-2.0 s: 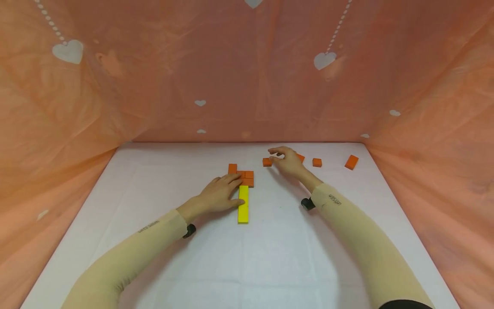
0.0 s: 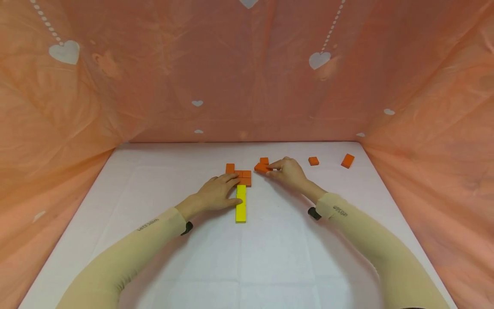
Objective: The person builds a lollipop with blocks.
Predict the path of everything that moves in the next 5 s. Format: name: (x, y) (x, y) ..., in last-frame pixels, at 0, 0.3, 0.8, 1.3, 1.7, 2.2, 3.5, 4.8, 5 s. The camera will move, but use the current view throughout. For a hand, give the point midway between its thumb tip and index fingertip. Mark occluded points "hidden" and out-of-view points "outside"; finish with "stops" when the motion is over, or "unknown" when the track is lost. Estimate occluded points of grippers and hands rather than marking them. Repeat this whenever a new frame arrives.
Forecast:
right hand: (264, 170) (259, 173) (253, 174) (254, 173) (253, 173) (253, 172) (260, 159) (263, 162) (262, 162)

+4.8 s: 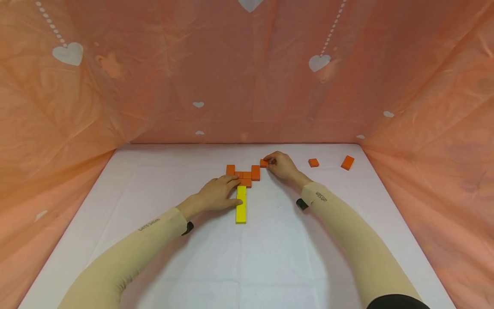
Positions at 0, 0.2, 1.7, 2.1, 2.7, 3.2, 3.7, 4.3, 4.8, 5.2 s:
small orange square block: (264, 163) (264, 163) (240, 166) stops
right hand: (263, 163) (263, 164) (238, 165) (237, 166) (238, 166) (253, 167) (254, 172) (262, 166) (292, 158) (310, 157)

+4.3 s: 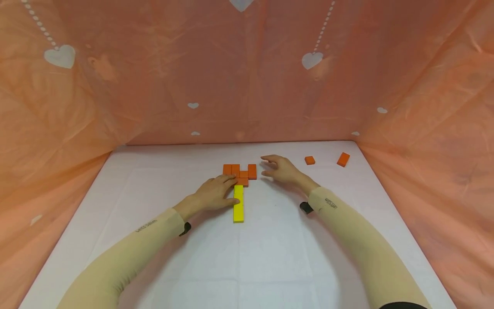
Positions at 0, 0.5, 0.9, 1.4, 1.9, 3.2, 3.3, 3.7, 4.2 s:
small orange square block: (310, 160) (310, 160) (310, 160) (310, 160) (306, 161) (250, 158) (248, 159) (243, 163) (242, 166)
right hand: (259, 165) (288, 156) (306, 155) (309, 160) (306, 161) (249, 158) (246, 159) (242, 163) (241, 167)

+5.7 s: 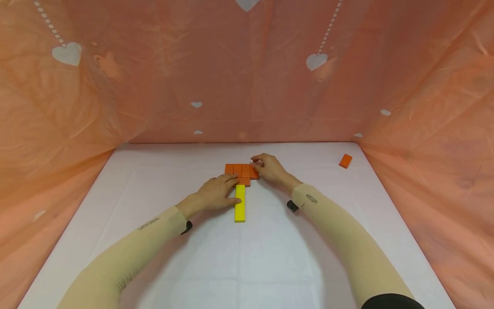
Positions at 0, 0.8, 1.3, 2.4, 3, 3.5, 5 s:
orange rectangular block: (346, 160) (346, 160) (346, 160) (346, 160) (343, 161) (337, 162) (252, 154)
right hand: (249, 162) (277, 154) (317, 155) (342, 162) (343, 163) (339, 163) (255, 154)

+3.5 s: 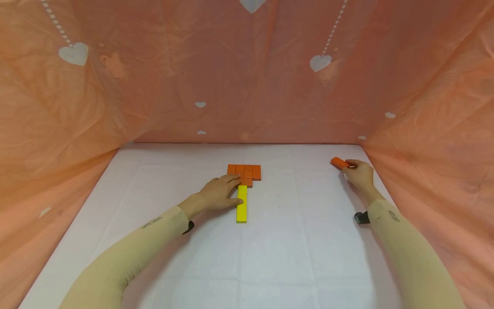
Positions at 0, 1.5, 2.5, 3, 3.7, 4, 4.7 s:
orange rectangular block: (340, 164) (255, 155) (244, 161) stops
right hand: (342, 165) (257, 155) (246, 158) stops

